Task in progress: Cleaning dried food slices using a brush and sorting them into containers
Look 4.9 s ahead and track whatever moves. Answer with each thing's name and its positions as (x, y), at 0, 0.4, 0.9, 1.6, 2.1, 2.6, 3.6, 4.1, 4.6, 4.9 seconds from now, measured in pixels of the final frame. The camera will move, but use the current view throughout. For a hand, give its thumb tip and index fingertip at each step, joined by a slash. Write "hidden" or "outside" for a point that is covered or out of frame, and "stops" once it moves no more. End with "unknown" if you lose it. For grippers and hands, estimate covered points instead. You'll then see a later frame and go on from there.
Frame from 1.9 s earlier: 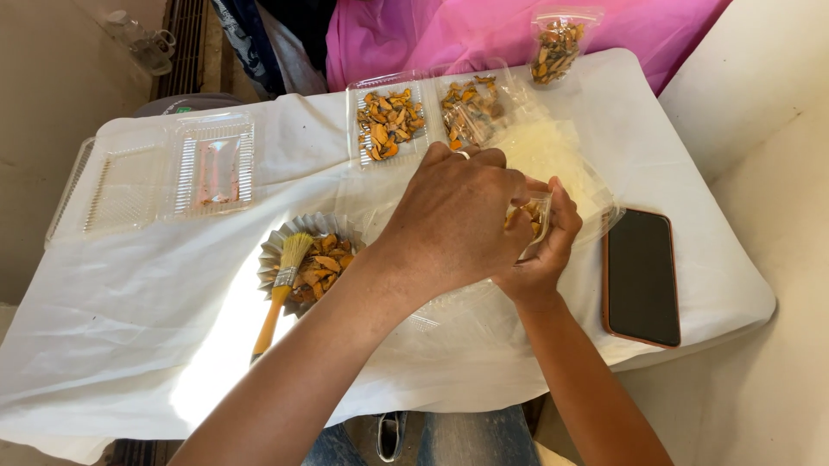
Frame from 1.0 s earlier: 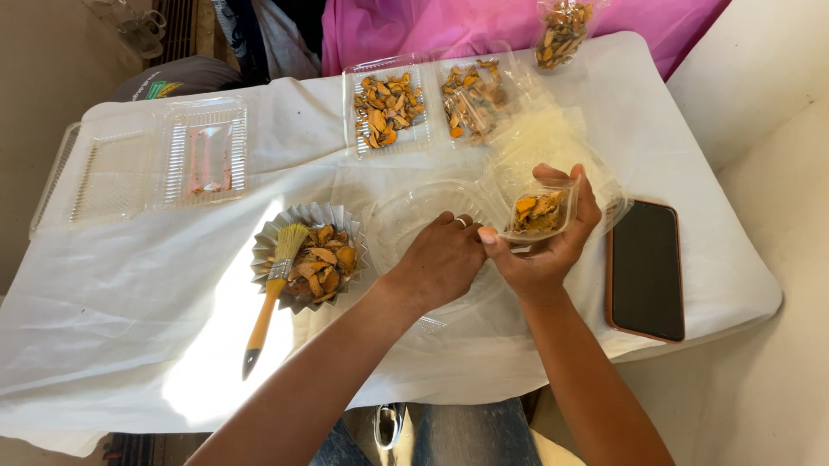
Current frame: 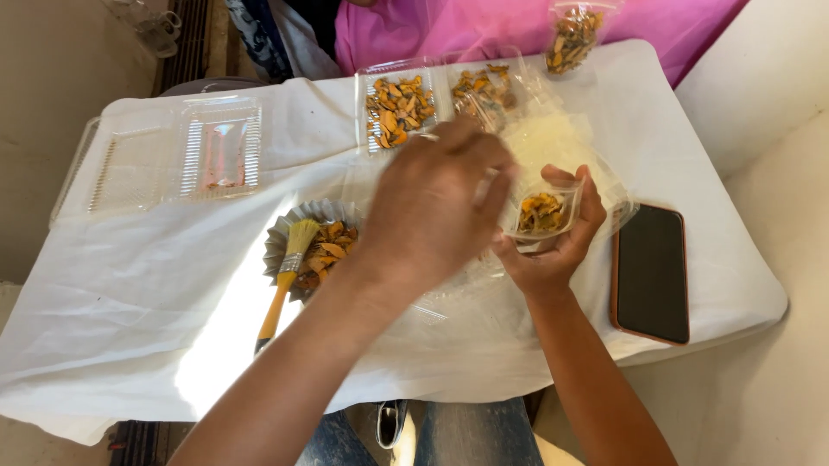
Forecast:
clear zip bag of dried slices: (543, 212) (550, 213) (551, 213) (551, 214) (546, 215) (550, 213) (548, 213) (547, 215) (540, 214) (516, 213)
small bunch of dried slices: hidden hidden hidden hidden hidden hidden (446, 252) (458, 225) (473, 189) (485, 160)
left hand: (504, 168)/(496, 179) (454, 259)/(481, 257) (463, 257)/(484, 252) (470, 256)/(472, 249) (479, 250)/(473, 252) (475, 232)/(468, 221) (431, 230)/(436, 226) (439, 266)/(452, 256) (447, 236)/(459, 227) (499, 180)/(509, 165)
right hand: (493, 231)/(585, 178) (490, 231)/(599, 176) (491, 232)/(598, 175) (490, 233)/(599, 175) (486, 232)/(592, 174) (491, 230)/(598, 174) (488, 232)/(595, 176) (487, 235)/(594, 176) (485, 233)/(585, 173) (471, 235)/(554, 172)

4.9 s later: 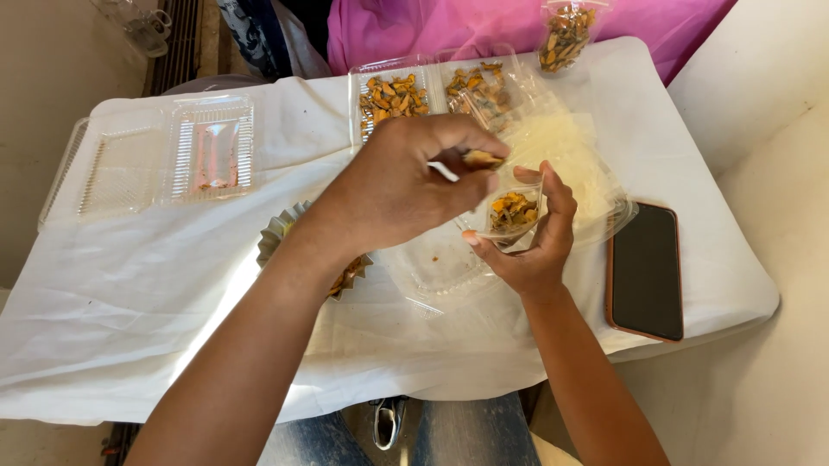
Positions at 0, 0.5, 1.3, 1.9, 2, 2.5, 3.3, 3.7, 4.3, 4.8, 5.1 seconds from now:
clear zip bag of dried slices: (513, 212) (516, 213) (529, 214) (531, 213) (533, 213) (528, 215) (515, 226) (378, 324) (350, 334) (353, 341) (357, 332)
small bunch of dried slices: (482, 159) (514, 174) (524, 205) (529, 221) (530, 222) (528, 225) (510, 235) hidden hidden hidden hidden
left hand: (496, 180)/(506, 164) (509, 188)/(542, 174) (522, 185)/(523, 192) (431, 234)/(431, 235) (427, 248)/(430, 252) (438, 244)/(438, 248) (483, 262)/(480, 239) (330, 333)/(341, 336) (313, 365)/(324, 344) (331, 339)/(343, 327) (334, 335)/(338, 321)
right hand: (468, 235)/(550, 171) (473, 234)/(544, 166) (474, 222)/(551, 168) (472, 230)/(570, 166) (474, 231)/(572, 166) (473, 234)/(572, 168) (465, 236)/(563, 171) (428, 317)/(429, 275) (391, 327)/(391, 313) (377, 333)/(375, 324) (383, 333)/(381, 322)

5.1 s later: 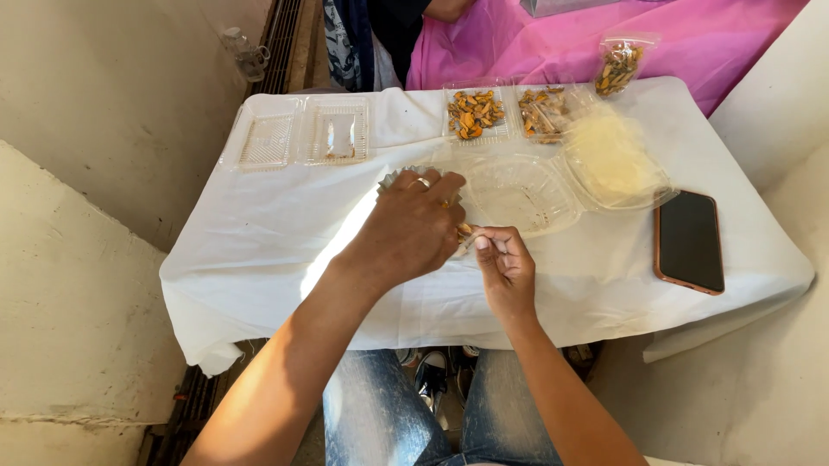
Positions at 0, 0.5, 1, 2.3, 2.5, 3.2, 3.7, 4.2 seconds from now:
left hand: (454, 228)/(454, 225) (453, 249)/(462, 237) (459, 243)/(461, 229) (456, 224)/(461, 220) (459, 223)/(462, 224) (445, 240)/(458, 220) (447, 238)/(449, 232) (436, 236)/(445, 233)

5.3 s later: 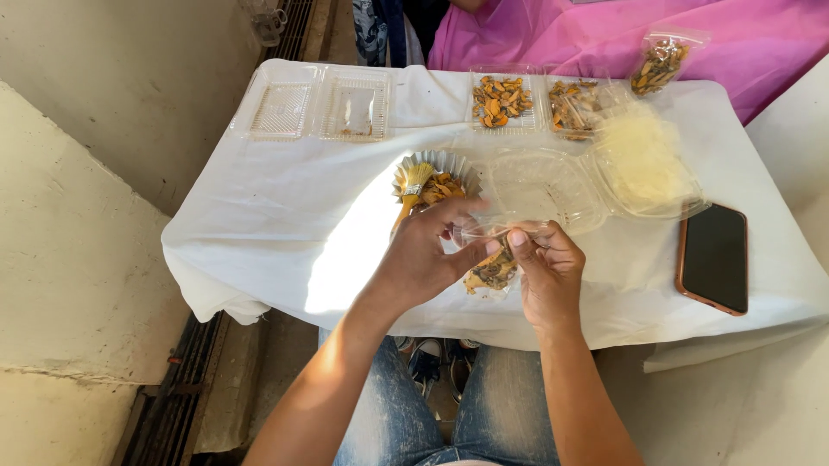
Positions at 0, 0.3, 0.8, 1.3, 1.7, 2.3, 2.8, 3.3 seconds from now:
clear zip bag of dried slices: (491, 261) (501, 279) (510, 289) (501, 305) (504, 315) (502, 306) (487, 299) (480, 297)
left hand: (488, 245)/(486, 203) (492, 249)/(504, 242) (505, 252)/(514, 251) (509, 265)/(488, 276) (489, 270)/(497, 278) (491, 265)/(498, 271) (457, 254)/(466, 268) (457, 251)/(456, 275)
right hand: (518, 236)/(516, 229) (527, 244)/(525, 241) (532, 257)/(525, 259) (523, 273)/(508, 270) (561, 267)/(521, 273) (538, 266)/(511, 271) (620, 257)/(530, 261) (539, 267)/(525, 258)

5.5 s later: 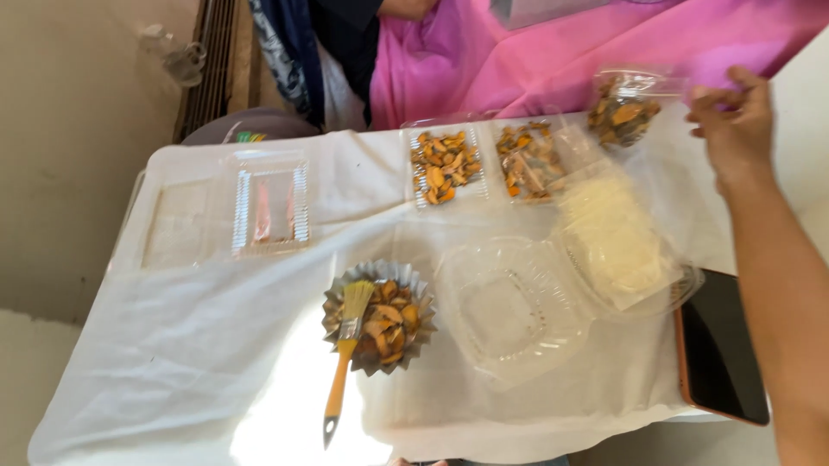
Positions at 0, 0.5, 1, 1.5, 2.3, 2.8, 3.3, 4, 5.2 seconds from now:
yellow-handled brush: (345, 355) (345, 355) (348, 355) (331, 397) (296, 411) (293, 416) (284, 419) (312, 433) (313, 444)
right hand: (692, 92)/(728, 72) (606, 416)/(603, 401) (476, 447)/(466, 402) (410, 386)/(406, 367) (388, 348)/(389, 339) (398, 342)/(389, 331) (388, 338)/(389, 326) (391, 353)/(391, 337) (402, 358)/(406, 333)

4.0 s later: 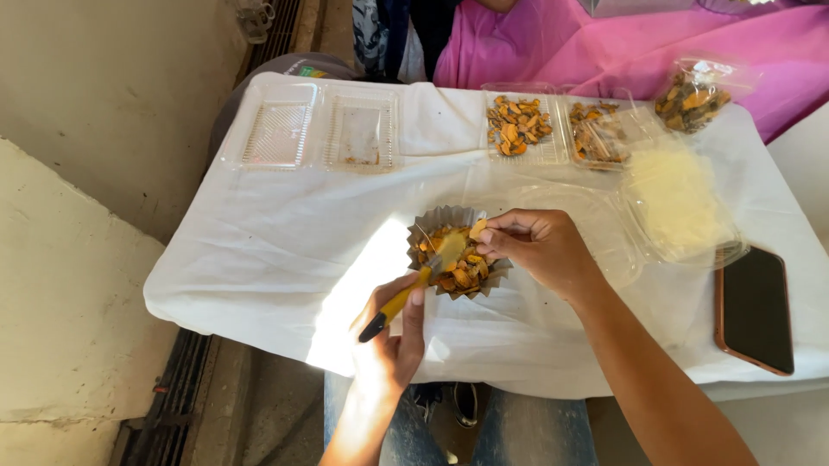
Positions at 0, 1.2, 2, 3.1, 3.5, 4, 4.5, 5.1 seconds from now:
yellow-handled brush: (417, 283) (424, 284) (377, 287) (427, 284) (415, 268) (425, 268) (388, 285) (372, 289)
narrow dried orange slice: (478, 228) (477, 241) (587, 257) stops
dried orange slice: hidden hidden hidden (488, 240) (478, 243) (482, 243) (583, 260) (579, 261)
left hand: (418, 298)/(414, 275) (431, 290)/(429, 274) (380, 306)/(372, 282) (422, 289)/(424, 271) (404, 281)/(411, 263) (432, 277)/(434, 265) (389, 299)/(384, 280) (368, 306)/(366, 287)
right hand: (483, 240)/(479, 234) (490, 248)/(495, 229) (478, 248)/(459, 239) (496, 237)/(492, 236) (493, 258)/(489, 248) (497, 260)/(493, 254) (584, 248)/(581, 246) (454, 258)/(462, 269)

